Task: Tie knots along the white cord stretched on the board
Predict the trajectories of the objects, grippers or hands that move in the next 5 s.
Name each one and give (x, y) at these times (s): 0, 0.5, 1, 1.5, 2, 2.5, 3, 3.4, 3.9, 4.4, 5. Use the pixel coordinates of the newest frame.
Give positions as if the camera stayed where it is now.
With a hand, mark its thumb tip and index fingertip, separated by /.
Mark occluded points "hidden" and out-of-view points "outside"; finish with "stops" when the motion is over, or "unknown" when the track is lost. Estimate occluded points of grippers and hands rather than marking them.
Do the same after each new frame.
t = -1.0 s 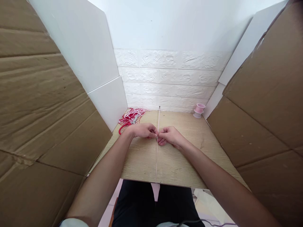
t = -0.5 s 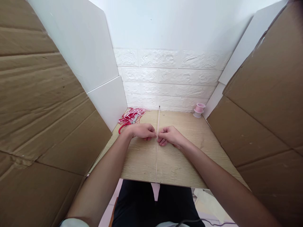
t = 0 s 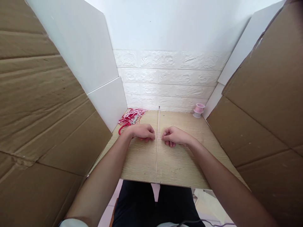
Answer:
left hand: (155, 139)/(151, 141) (157, 137)/(154, 138) (156, 138)/(154, 140) (154, 137)/(151, 138) (152, 136)/(149, 138) (154, 131)/(153, 132) (157, 135)/(155, 137) (158, 136)/(156, 137) (156, 138)/(155, 139) (155, 137)/(155, 137) (156, 136)/(158, 135)
right hand: (164, 141)/(164, 141) (163, 140)/(163, 137) (161, 140)/(163, 141) (161, 138)/(165, 141) (163, 138)/(166, 140) (163, 136)/(163, 137) (159, 134)/(159, 139) (156, 136)/(159, 140) (157, 137)/(158, 139) (159, 137)/(159, 139) (161, 138)/(161, 138)

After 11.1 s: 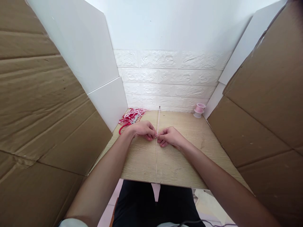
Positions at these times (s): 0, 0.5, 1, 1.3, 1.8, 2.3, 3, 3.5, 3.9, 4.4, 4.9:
right hand: (157, 138)/(158, 140) (156, 137)/(158, 140) (157, 137)/(159, 141) (157, 138)/(159, 140) (156, 137)/(160, 141) (157, 138)/(160, 141) (160, 140)/(160, 141) (164, 138)/(164, 137) (161, 139)/(161, 138) (160, 139)/(163, 142) (161, 139)/(164, 141)

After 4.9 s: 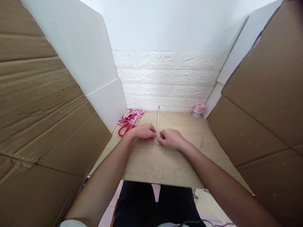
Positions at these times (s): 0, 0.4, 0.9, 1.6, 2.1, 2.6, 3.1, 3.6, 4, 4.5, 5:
left hand: (154, 138)/(152, 140) (154, 137)/(151, 138) (156, 136)/(153, 137) (159, 135)/(154, 138) (159, 135)/(154, 138) (159, 135)/(154, 138) (158, 135)/(154, 138) (161, 133)/(154, 138) (160, 134)/(155, 138) (158, 136)/(156, 138) (158, 136)/(155, 138)
right hand: (160, 139)/(164, 141) (161, 138)/(165, 141) (161, 138)/(164, 140) (160, 138)/(162, 138) (161, 138)/(162, 140) (161, 139)/(163, 140) (160, 138)/(163, 139) (160, 138)/(161, 135) stops

